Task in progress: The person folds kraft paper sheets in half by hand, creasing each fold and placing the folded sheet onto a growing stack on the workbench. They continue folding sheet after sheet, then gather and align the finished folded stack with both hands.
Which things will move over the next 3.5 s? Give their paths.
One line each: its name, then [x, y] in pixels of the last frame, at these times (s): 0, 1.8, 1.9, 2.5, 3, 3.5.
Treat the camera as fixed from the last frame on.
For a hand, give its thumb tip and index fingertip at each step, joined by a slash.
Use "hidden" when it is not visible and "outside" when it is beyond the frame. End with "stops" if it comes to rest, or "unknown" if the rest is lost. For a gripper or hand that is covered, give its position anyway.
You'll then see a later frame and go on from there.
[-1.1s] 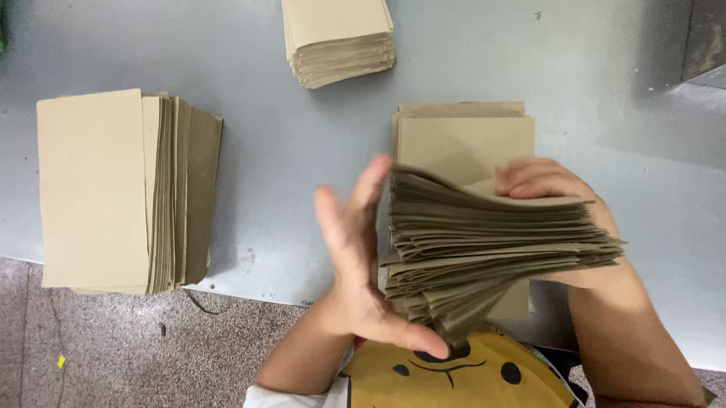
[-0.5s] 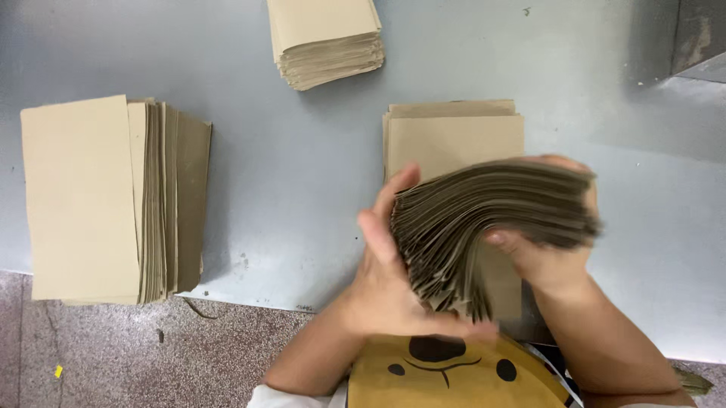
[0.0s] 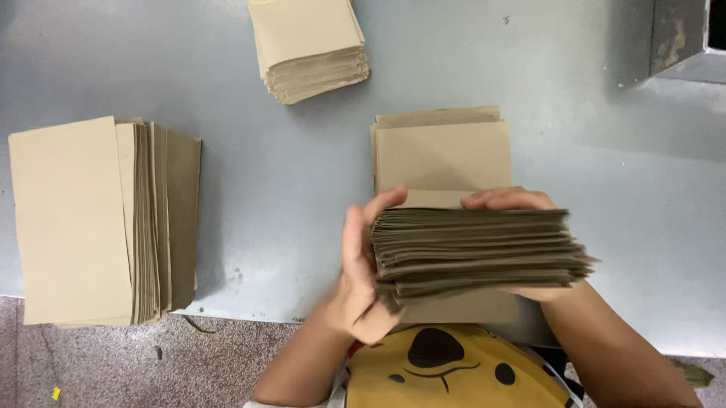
stack of folded kraft paper sheets: [474, 252] [479, 266] [485, 260] [491, 334] [443, 305] [399, 286]
yellow rubber band: hidden hidden hidden [452, 242] [456, 312] hidden
left hand: [428, 289]/[354, 196] [425, 258]/[407, 221] [427, 268]/[416, 212] [429, 354]/[429, 277] [407, 301]/[409, 238] [345, 273]/[368, 236]

